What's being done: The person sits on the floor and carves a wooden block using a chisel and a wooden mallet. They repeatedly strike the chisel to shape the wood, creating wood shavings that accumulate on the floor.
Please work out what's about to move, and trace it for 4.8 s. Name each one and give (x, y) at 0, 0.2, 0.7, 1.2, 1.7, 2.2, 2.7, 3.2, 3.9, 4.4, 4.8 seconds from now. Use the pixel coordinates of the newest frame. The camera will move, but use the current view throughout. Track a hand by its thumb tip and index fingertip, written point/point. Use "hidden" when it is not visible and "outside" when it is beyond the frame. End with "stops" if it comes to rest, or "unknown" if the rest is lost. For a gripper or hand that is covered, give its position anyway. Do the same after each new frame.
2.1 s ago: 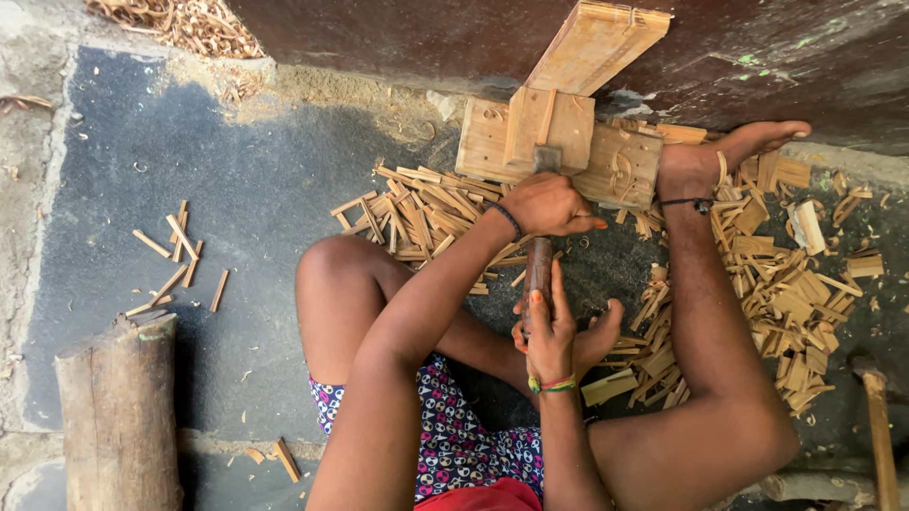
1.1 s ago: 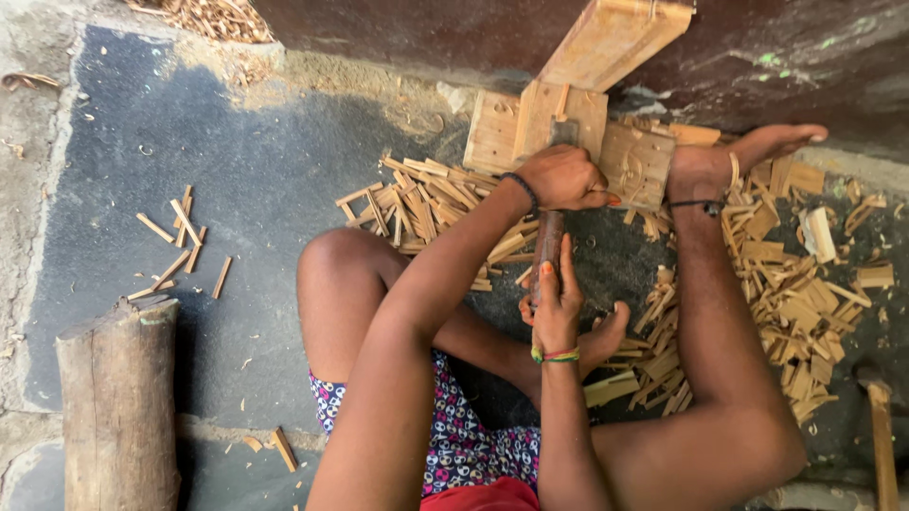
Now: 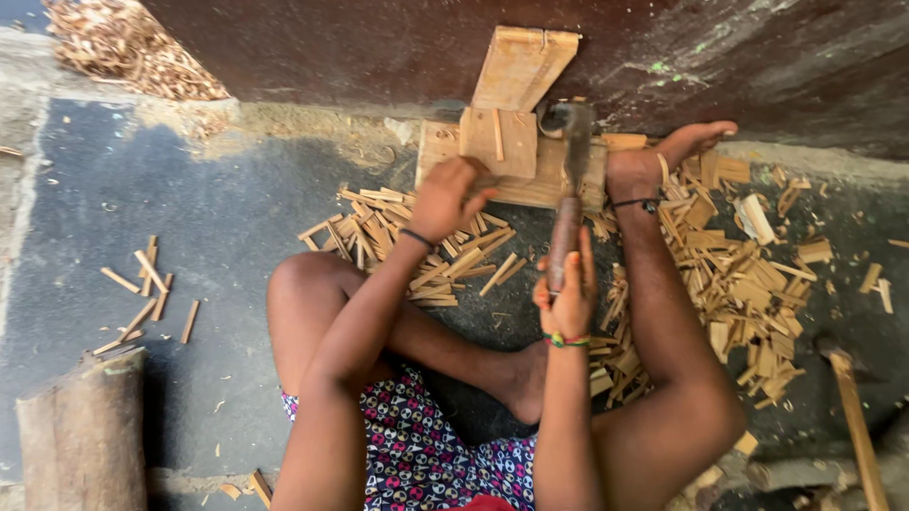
wide chisel with wooden handle: (571, 199) (582, 216) (583, 224) (565, 236) (554, 243) (542, 246) (522, 248) (520, 244) (506, 236) (503, 213) (497, 198)
left hand: (494, 191)/(481, 174) (497, 171)/(481, 144) (502, 164)/(485, 144) (490, 164)/(474, 133) (491, 179)/(481, 149) (522, 186)/(502, 144) (568, 236)/(543, 232) (565, 227)/(530, 229) (557, 224)/(526, 220) (552, 200)/(522, 198) (553, 183)/(529, 177)
right hand: (577, 255)/(583, 227) (587, 264)/(592, 239) (585, 276)/(598, 250) (569, 289)/(581, 261) (558, 296)/(569, 268) (549, 298)/(557, 271) (537, 302)/(540, 273) (536, 295)/(540, 267) (510, 287)/(523, 258) (504, 261)/(518, 232) (493, 245)/(509, 219)

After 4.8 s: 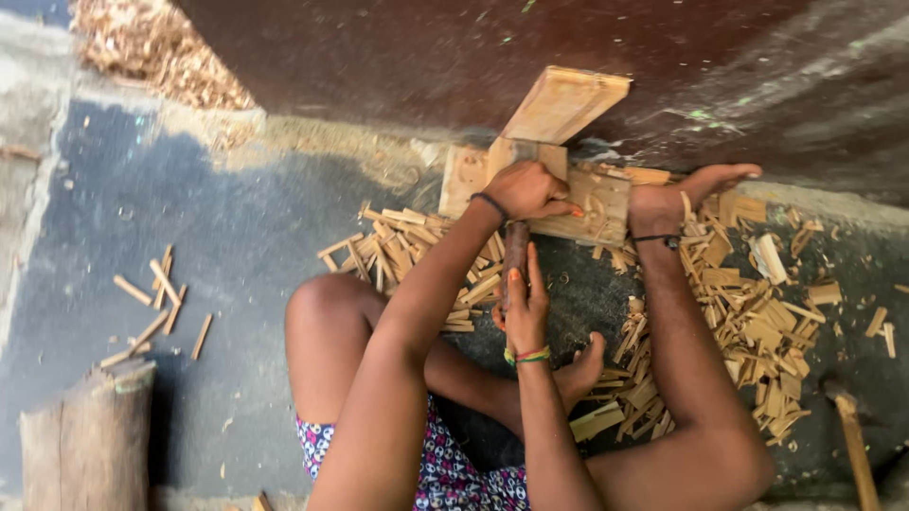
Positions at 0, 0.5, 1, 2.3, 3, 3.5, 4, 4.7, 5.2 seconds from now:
wide chisel with wooden handle: (518, 223) (554, 243) (549, 280) (539, 274) (531, 252) (527, 230) (524, 222) (577, 275) (564, 273)
left hand: (577, 213)/(552, 203) (614, 231)/(594, 219) (606, 268)/(588, 260) (593, 258)/(563, 254) (589, 233)/(558, 236) (584, 212)/(548, 213) (586, 196)/(565, 193) (511, 211)/(494, 175) (514, 210)/(498, 163)
right hand: (513, 271)/(529, 245) (563, 300)/(571, 271) (558, 334)/(564, 304) (547, 327)/(555, 295) (536, 305)/(547, 274) (526, 274)/(540, 248) (527, 264)/(535, 241) (571, 312)/(582, 293) (562, 313)/(573, 291)

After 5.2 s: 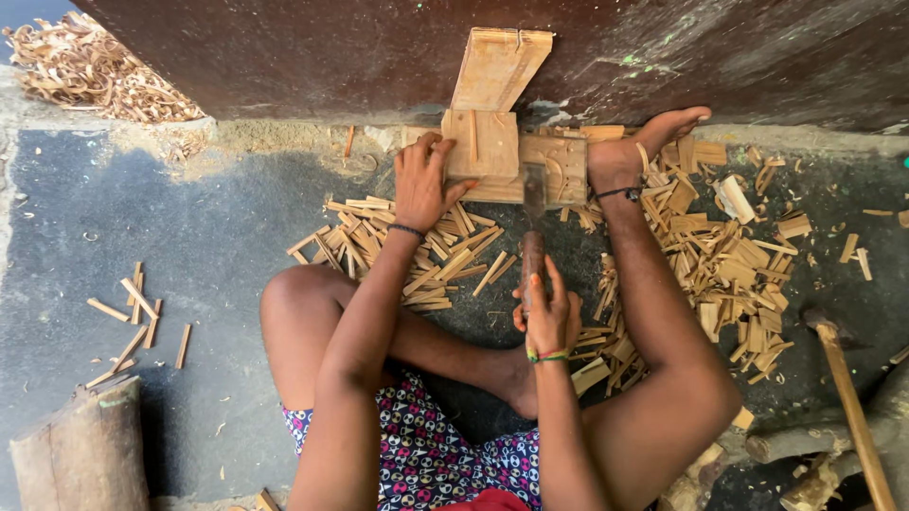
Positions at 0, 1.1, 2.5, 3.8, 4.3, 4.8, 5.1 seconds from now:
wide chisel with wooden handle: (533, 238) (509, 243) (482, 231) (475, 194) (501, 190) (626, 256) (623, 310)
thin wooden strip: (473, 136) (473, 136) (473, 136) (473, 136) (473, 136) (465, 135) (425, 145)
left hand: (473, 183)/(450, 138) (556, 229)/(544, 207) (527, 213)/(496, 209) (533, 177)/(499, 174) (487, 205)/(475, 194) (475, 156)/(451, 142) (410, 168)/(402, 158)
right hand: (534, 277)/(544, 256) (523, 290)/(527, 263) (495, 276)/(500, 250) (478, 236)/(489, 213) (511, 244)/(515, 216) (618, 317)/(628, 288) (617, 355)/(628, 331)

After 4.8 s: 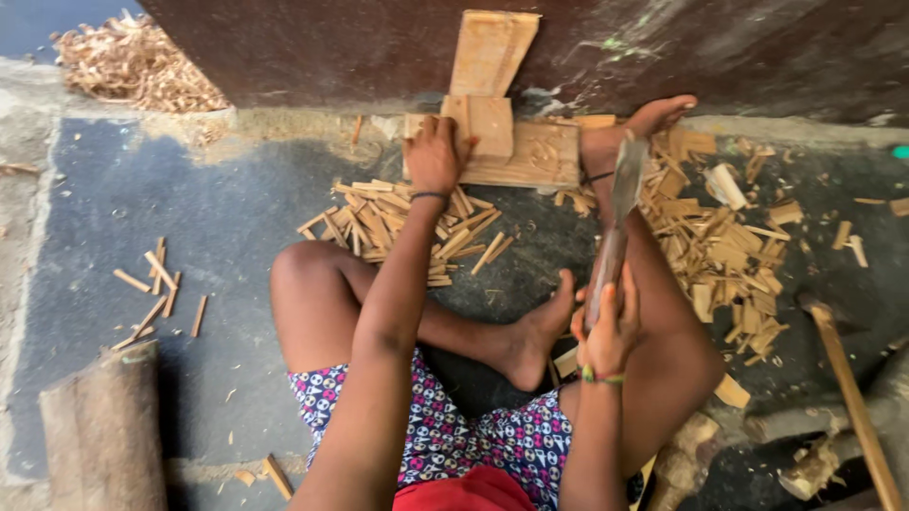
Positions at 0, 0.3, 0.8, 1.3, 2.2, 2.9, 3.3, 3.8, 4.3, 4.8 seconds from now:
wide chisel with wooden handle: (616, 231) (619, 288) (546, 280) (576, 281) (561, 282) (555, 279) (553, 276) (552, 272) (557, 276) (559, 274)
thin wooden strip: (466, 125) (429, 135) (135, 323) (130, 314) stops
left hand: (475, 144)/(453, 131) (415, 154)/(407, 145) (200, 329)/(151, 341) (390, 239)/(383, 232) (384, 243)/(391, 237) (411, 265)/(421, 264) (370, 210)/(357, 193) (397, 251)/(377, 207) (412, 234)/(393, 185) (473, 168)/(471, 112)
right hand: (610, 288)/(621, 263) (612, 330)/(624, 310) (550, 323)/(559, 297) (576, 326)/(586, 305) (564, 325)/(572, 303) (560, 323)/(568, 302) stops

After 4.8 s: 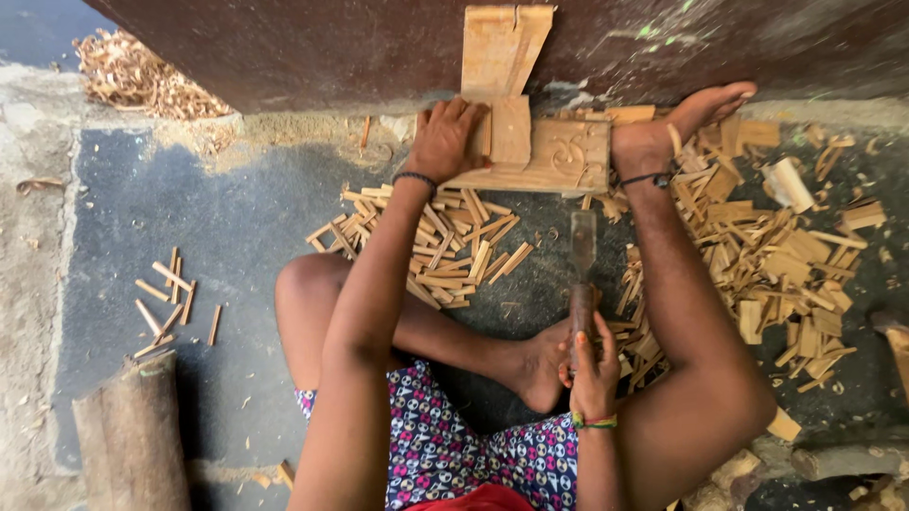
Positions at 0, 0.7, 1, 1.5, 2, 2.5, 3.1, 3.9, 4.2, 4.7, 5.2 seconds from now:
wide chisel with wooden handle: (582, 285) (579, 283) (576, 283) (581, 282) (575, 272) (554, 238) (509, 242) (514, 241) (512, 240) (511, 239) (503, 241)
left hand: (488, 167)/(485, 105) (479, 150)/(471, 120) (487, 128)/(468, 126) (495, 119)/(464, 127) (487, 151)/(466, 124) (604, 305)/(608, 242) (560, 248)/(536, 238) (563, 235)/(536, 230) (558, 235)/(534, 228) (561, 219)/(534, 222) (554, 223)/(532, 223)
right hand: (582, 335)/(593, 313) (577, 334)/(588, 311) (576, 333)/(586, 312) (579, 333)/(591, 310) (572, 325)/(587, 301) (558, 297)/(556, 293) (534, 291)/(531, 270) (536, 288)/(533, 267) (535, 288)/(533, 267) (535, 287)/(529, 267) (516, 295)/(520, 274)

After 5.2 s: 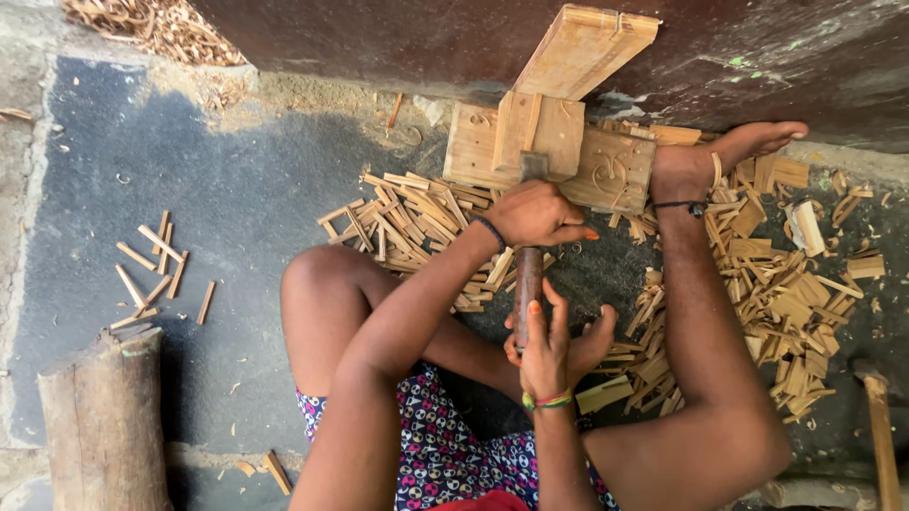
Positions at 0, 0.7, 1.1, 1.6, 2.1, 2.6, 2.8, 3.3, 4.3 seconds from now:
wide chisel with wooden handle: (531, 247) (533, 241) (535, 226) (543, 192) (536, 189) (581, 223) (560, 232) (550, 221) (536, 178)
left hand: (593, 239)/(565, 232) (590, 226)/(564, 221) (596, 222)/(562, 214) (607, 174)/(581, 169) (601, 175)/(583, 166) (648, 218)/(629, 204) (614, 220)/(599, 208) (600, 203)/(580, 200) (600, 148)/(578, 151)
right hand: (538, 305)/(541, 281) (536, 293)/(539, 272) (538, 279)/(541, 260) (547, 240)/(549, 223) (541, 237)/(542, 220) (591, 277)/(588, 254) (571, 287)/(571, 263) (559, 271)/(560, 251) (540, 228)/(543, 209)

